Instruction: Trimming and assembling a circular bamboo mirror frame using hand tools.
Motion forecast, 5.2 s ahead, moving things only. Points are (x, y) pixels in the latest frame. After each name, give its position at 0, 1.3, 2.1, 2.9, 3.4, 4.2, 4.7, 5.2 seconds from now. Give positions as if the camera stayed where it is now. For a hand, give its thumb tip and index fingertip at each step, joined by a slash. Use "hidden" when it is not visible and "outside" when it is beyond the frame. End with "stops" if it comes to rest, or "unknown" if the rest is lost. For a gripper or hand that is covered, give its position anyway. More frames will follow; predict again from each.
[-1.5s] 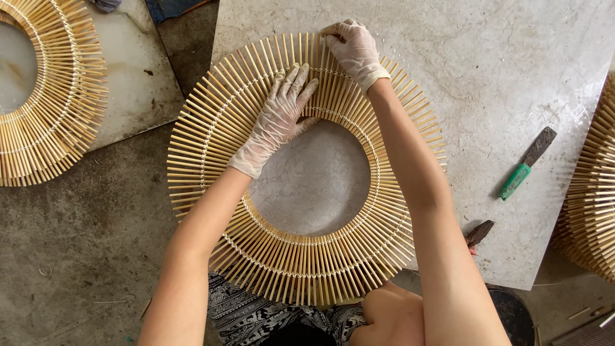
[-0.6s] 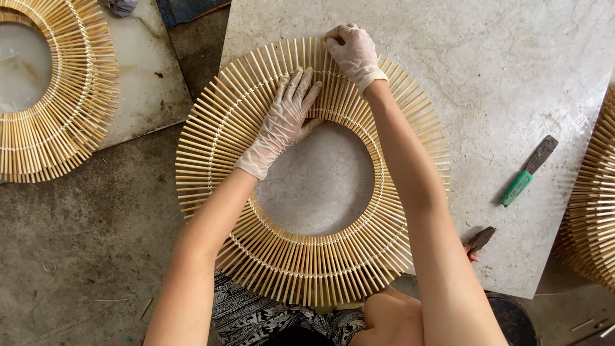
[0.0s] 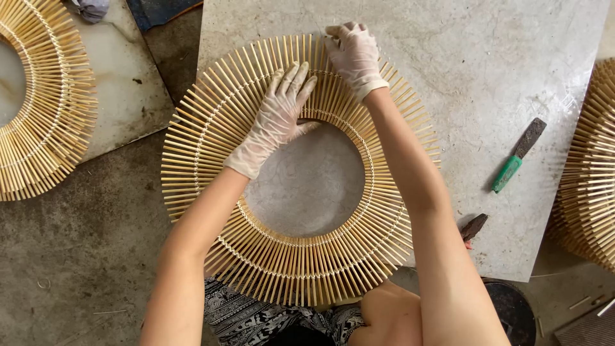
circular bamboo sunburst frame: (303, 176) (306, 179) (307, 182) (305, 193) stops
left hand: (320, 128)/(312, 73) (337, 136)/(340, 84) (339, 136)/(344, 88) (316, 145)/(304, 89) (316, 140)/(309, 90) (325, 138)/(324, 93) (327, 141)/(332, 94) (335, 139)/(338, 94)
right hand: (329, 40)/(329, 31) (369, 54)/(374, 42) (376, 61)/(373, 46) (324, 54)/(323, 39) (321, 55)/(319, 46) (340, 56)/(341, 50) (360, 60)/(363, 51) (369, 63)/(370, 56)

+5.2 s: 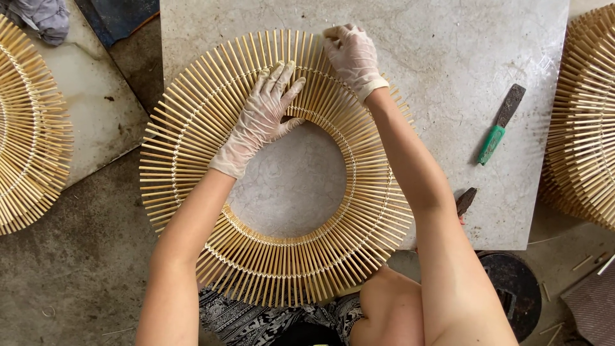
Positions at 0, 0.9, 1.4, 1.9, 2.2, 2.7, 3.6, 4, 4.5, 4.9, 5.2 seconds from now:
left hand: (305, 122)/(301, 77) (299, 116)/(284, 68) (305, 127)/(300, 76) (309, 126)/(307, 80) (299, 122)/(288, 72) (292, 117)/(284, 73) (286, 116)/(272, 69) (300, 119)/(293, 74) (288, 114)/(281, 70) (290, 113)/(277, 69) (300, 120)/(293, 71)
right hand: (328, 42)/(328, 34) (308, 28)/(303, 12) (337, 36)/(338, 25) (334, 46)/(332, 35) (309, 37)/(306, 24) (292, 31)/(288, 20) (289, 25)/(287, 13) (313, 38)/(311, 27) (284, 27)/(280, 17) (280, 26)/(276, 18) (313, 26)/(313, 12)

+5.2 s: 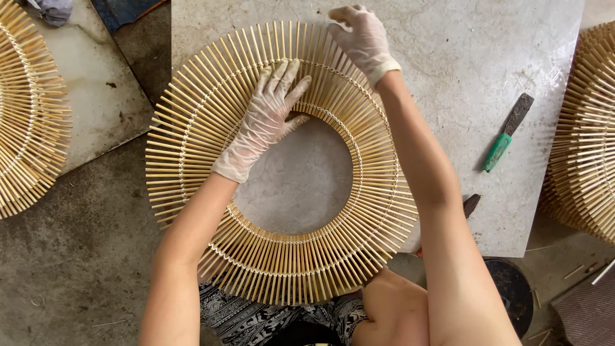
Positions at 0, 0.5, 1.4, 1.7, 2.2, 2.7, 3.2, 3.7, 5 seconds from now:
circular bamboo sunburst frame: (290, 171) (293, 169) (296, 168) (297, 166) (291, 159) (282, 149) (293, 139) (266, 107) (248, 106)
red-handled pliers: (468, 209) (468, 209) (468, 209) (468, 209) (468, 209) (468, 209) (503, 249) (468, 274) (302, 300)
left hand: (311, 122)/(308, 73) (315, 119)/(316, 75) (328, 124)/(331, 79) (332, 119)/(335, 74) (295, 204)/(294, 177) (325, 213)/(322, 183) (367, 168)/(354, 134) (308, 174)/(309, 143) (270, 176)/(271, 158)
right hand: (331, 27)/(331, 13) (341, 37)/(344, 33) (369, 49)/(368, 38) (372, 43)/(371, 33) (507, 107)/(504, 98) (570, 222)/(566, 203) (447, 202)/(489, 175) (447, 215)/(434, 199) (315, 277)/(308, 262)

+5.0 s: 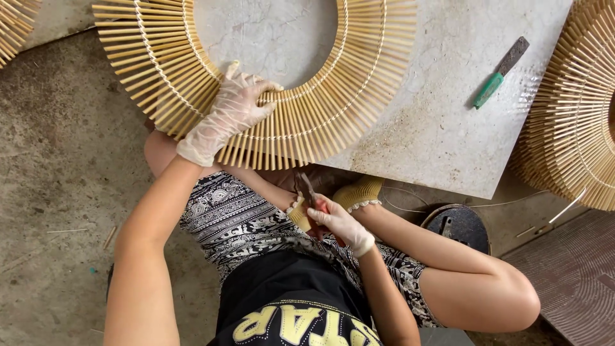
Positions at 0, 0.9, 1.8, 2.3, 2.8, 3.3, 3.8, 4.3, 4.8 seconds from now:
circular bamboo sunburst frame: (264, 24) (262, 28) (267, 29) (269, 27) (273, 25) (271, 28) (277, 30) (273, 30) (340, 26)
red-handled pliers: (314, 204) (323, 195) (318, 197) (315, 200) (310, 196) (307, 199) (307, 203) (433, 170) (450, 150)
left hand: (275, 107)/(279, 89) (286, 111)/(290, 91) (284, 114)/(284, 90) (287, 114)/(289, 93) (290, 114)/(287, 89) (291, 113)/(285, 90) (294, 115)/(289, 94) (324, 106)/(317, 68) (418, 53)/(408, 3)
right hand: (309, 211)/(302, 200) (313, 197)/(315, 189) (310, 200)/(317, 182) (305, 200)/(305, 199) (301, 202)/(309, 187) (296, 202)/(303, 193) (297, 205)/(294, 196) (419, 167)/(441, 155) (450, 150)/(476, 148)

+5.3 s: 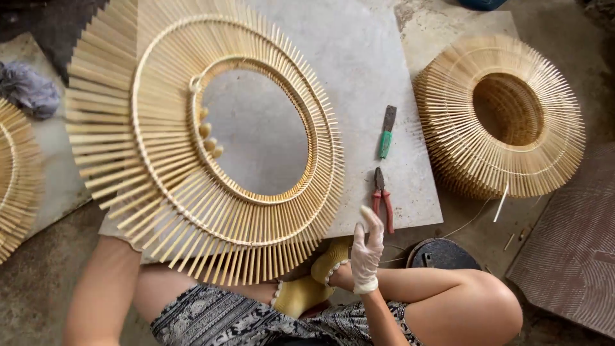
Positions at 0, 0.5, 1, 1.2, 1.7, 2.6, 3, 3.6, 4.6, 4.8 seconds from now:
circular bamboo sunburst frame: (248, 133) (233, 187) (228, 180) (229, 182) (228, 181) (240, 179) (226, 171) (229, 178) stops
left hand: (200, 108)/(202, 93) (110, 227)/(94, 219) (250, 210)/(244, 192) (251, 211)/(246, 195) (249, 209)/(245, 192) (252, 230)/(272, 219) (215, 211)/(222, 204) (250, 204)/(247, 188) (226, 226)/(237, 224) (232, 220)/(229, 210)
right hand: (359, 225)/(365, 210) (279, 307)/(276, 305) (270, 293)/(264, 294) (270, 292)/(263, 293) (279, 287)/(274, 285) (288, 312)/(276, 303) (290, 293)/(280, 282) (288, 284)/(279, 274) (289, 301)/(277, 298) (291, 297)/(280, 292)

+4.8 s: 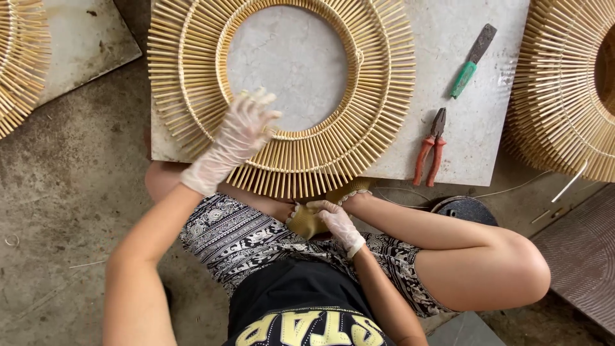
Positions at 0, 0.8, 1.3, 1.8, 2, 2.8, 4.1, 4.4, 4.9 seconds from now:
circular bamboo sunburst frame: (287, 68) (287, 71) (270, 76) (267, 73) (267, 75) (271, 75) (280, 61) (274, 59) (225, 90)
left hand: (276, 124)/(275, 111) (314, 142)/(318, 129) (267, 146)/(268, 113) (310, 148)/(317, 120) (311, 151)/(317, 122) (248, 61)/(225, 17) (206, 109)/(190, 83) (140, 181)/(140, 166) (174, 178)/(179, 165)
right hand: (318, 215)/(308, 208) (334, 209)/(327, 195) (322, 216)/(309, 209) (325, 203)/(318, 193) (325, 205)/(318, 196) (292, 206)/(288, 208) (292, 127)/(288, 119) (285, 127)/(292, 125) (224, 158)/(219, 150)

